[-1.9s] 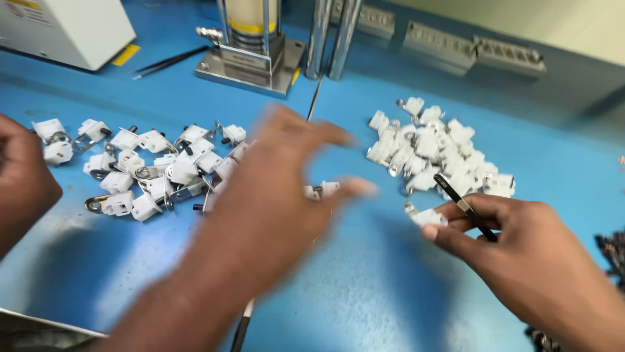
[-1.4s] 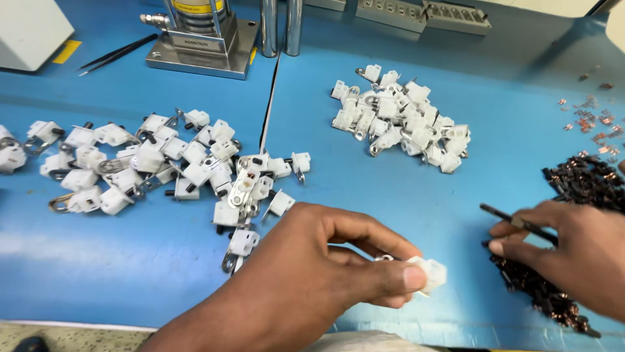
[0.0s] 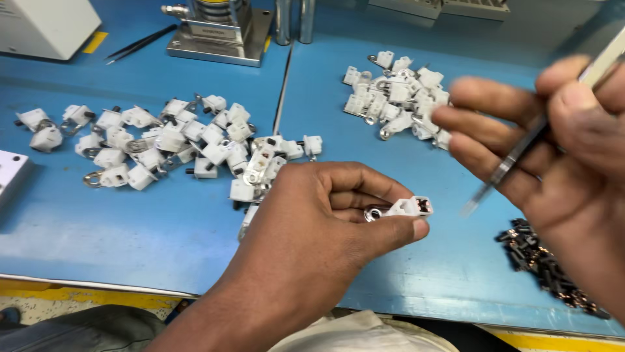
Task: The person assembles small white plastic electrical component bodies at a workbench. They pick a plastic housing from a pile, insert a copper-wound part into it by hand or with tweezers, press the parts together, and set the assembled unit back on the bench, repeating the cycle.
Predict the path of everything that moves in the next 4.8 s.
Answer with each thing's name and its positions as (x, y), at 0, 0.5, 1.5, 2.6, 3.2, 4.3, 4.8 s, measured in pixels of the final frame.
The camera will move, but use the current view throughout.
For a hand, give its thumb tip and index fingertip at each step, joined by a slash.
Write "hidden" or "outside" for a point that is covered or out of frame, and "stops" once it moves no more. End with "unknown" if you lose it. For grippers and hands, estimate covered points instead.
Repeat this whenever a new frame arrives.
black metal tweezers: (537, 132) (536, 118) (438, 179) (573, 136) (529, 113) (447, 76) (467, 50)
white plastic housing with metal tab: (408, 207) (433, 209) (255, 147) hidden hidden hidden hidden
white plastic housing with metal tab: hidden hidden (385, 207) (414, 188) (399, 204) (381, 132) (345, 143)
black plunger with copper contact: hidden hidden hidden (450, 166) (417, 198) (396, 125) hidden
left hand: (415, 234)/(400, 217) (443, 232)/(419, 217) (397, 205)/(374, 195) (435, 207)/(404, 206) (420, 233)/(396, 221) (397, 144)/(381, 148) (367, 144)/(355, 156)
right hand: (531, 67)/(499, 63) (558, 103)/(511, 107) (415, 224)/(420, 200) (481, 181)/(470, 185) (549, 64)/(521, 58) (472, 52)/(444, 60) (429, 71)/(417, 70)

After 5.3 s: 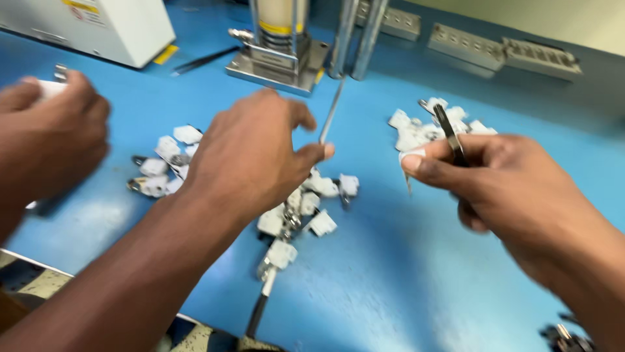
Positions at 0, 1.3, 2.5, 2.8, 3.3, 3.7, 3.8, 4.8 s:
black metal tweezers: (452, 139) outside (582, 197) (454, 145) (454, 221) outside outside outside
white plastic housing with metal tab: (411, 159) (449, 205) (437, 257) (300, 172) (347, 168) stops
white plastic housing with metal tab: hidden hidden hidden hidden (394, 243) (435, 301) (446, 313) (395, 313)
left hand: (355, 145)/(328, 129) (477, 221)/(469, 215) (484, 300)/(448, 274) (331, 180)/(294, 179) (414, 253)/(411, 225) (467, 335)/(436, 317) (480, 350)/(449, 326) (430, 347)/(404, 334)
right hand: (421, 168)/(430, 186) (522, 181)/(522, 174) (571, 180)/(548, 163) (440, 176)/(458, 169) (421, 239)/(434, 252) outside outside outside

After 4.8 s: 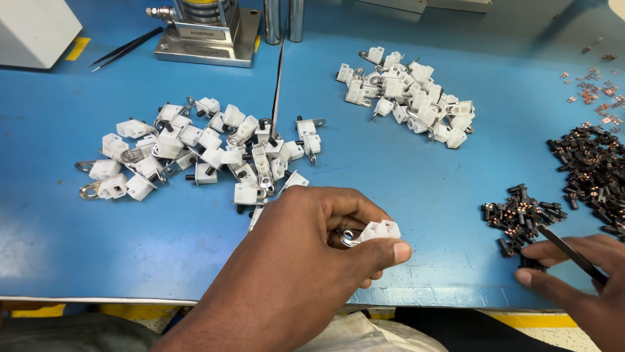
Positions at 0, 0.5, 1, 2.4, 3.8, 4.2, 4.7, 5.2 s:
black metal tweezers: (576, 258) (532, 263) (594, 223) (491, 166) (381, 102) (461, 161) (500, 192) (536, 151)
white plastic housing with metal tab: (377, 233) (422, 238) (447, 238) (396, 209) (279, 148) (272, 149) stops
white plastic housing with metal tab: hidden hidden hidden hidden hidden (393, 177) (441, 189) (416, 194)
left hand: (410, 247)/(388, 249) (448, 258)/(421, 257) (467, 264)/(441, 258) (417, 229)/(409, 212) (291, 158)/(276, 140) (406, 175)/(395, 160) (476, 199)/(458, 200) (452, 213)/(439, 218)
right hand: (521, 276)/(533, 256) (495, 278)/(506, 268) (492, 238)/(494, 227) (447, 216)/(459, 199) (378, 115)/(371, 108) (445, 174)/(436, 173) (491, 223)/(504, 218) (468, 191)/(475, 172)

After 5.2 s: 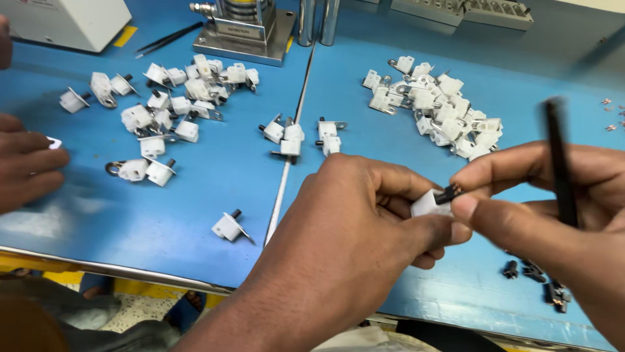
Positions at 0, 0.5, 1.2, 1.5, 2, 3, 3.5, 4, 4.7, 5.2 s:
black metal tweezers: (562, 176) (569, 154) (554, 135) (434, 88) (440, 94) (602, 130) (527, 153) (567, 99) (427, 72) (435, 132)
white plastic housing with metal tab: (430, 204) (440, 208) (438, 176) (317, 163) (267, 151) stops
white plastic housing with metal tab: hidden hidden hidden hidden (377, 128) (447, 191) (416, 172) (461, 178) (299, 150) (290, 149)
left hand: (464, 227)/(451, 231) (468, 233)/(447, 224) (451, 196)/(442, 209) (337, 173)/(309, 183) (380, 138)/(373, 140) (473, 210)/(448, 207) (443, 177)/(438, 179) (489, 191)/(467, 195) (314, 162)/(291, 172) (368, 111)/(365, 145)
right hand: (485, 210)/(495, 191) (595, 90)/(569, 95) (506, 107)/(503, 100) (412, 89)/(413, 87) (388, 133)/(402, 125) (493, 179)/(493, 189) (483, 177)/(486, 181) outside/(581, 71) (423, 105)/(422, 100) (399, 161)/(402, 140)

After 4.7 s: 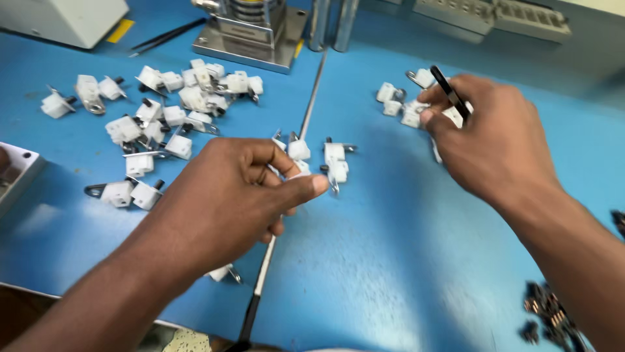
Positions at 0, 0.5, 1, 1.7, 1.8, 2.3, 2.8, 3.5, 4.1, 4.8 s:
black metal tweezers: (451, 95) (457, 173) outside (597, 245) (572, 242) (560, 251) outside (391, 74) outside (619, 296)
white plastic housing with metal tab: (301, 180) (290, 180) (279, 180) stops
white plastic housing with metal tab: hidden (393, 181) (471, 289) (456, 292) (435, 297) (434, 290) (498, 289) (302, 221) (211, 190) (211, 190)
white plastic housing with metal tab: (387, 93) (387, 93) (387, 93) (387, 93) (387, 93) (387, 93) (387, 93) (386, 92) (480, 285) (476, 304)
black plunger with copper contact: hidden hidden (582, 285) (496, 261) (483, 257) (412, 237) (463, 250) (336, 225) (215, 201) (215, 201)
black plunger with copper contact: hidden hidden hidden hidden hidden hidden hidden hidden (589, 287) (499, 290)
left hand: (316, 197)/(290, 204) (382, 151)/(375, 181) (512, 324)/(467, 302) (505, 350)/(452, 328) (488, 335)/(449, 312) (492, 325)/(441, 300) (515, 341)/(461, 332) (280, 190)/(256, 177) (475, 248)/(455, 292) (487, 331)/(483, 307)
right hand: (443, 131)/(442, 124) (413, 203)/(418, 177) (574, 294)/(589, 274) (514, 276)/(524, 279) (480, 262)/(494, 267) (547, 194)/(506, 187) outside (382, 96)/(391, 72) (582, 274)/(595, 262) (539, 325)/(545, 327)

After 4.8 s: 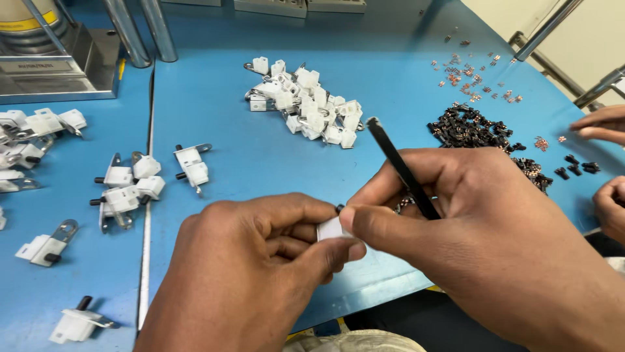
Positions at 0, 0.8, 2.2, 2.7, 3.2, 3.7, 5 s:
black metal tweezers: (405, 174) (333, 145) (285, 42) (461, 156) (456, 173) (454, 133) (348, 106)
white plastic housing with metal tab: (334, 230) (289, 190) hidden (99, 189) stops
white plastic housing with metal tab: hidden hidden hidden (308, 232) (355, 227) (297, 200) (280, 209)
black plunger with copper contact: hidden hidden hidden hidden (427, 188) (340, 156) (296, 200)
left hand: (344, 246)/(345, 230) (308, 197)/(307, 195) (185, 147)/(178, 167) (317, 235)/(318, 246) (380, 244)/(361, 242) (319, 214)/(309, 207) (301, 235)/(292, 232)
right hand: (368, 220)/(381, 221) (316, 162)/(319, 163) (269, 101)/(272, 67) (434, 187)/(430, 168) (433, 193)/(436, 181) (366, 170)/(370, 165) (396, 58)/(352, 64)

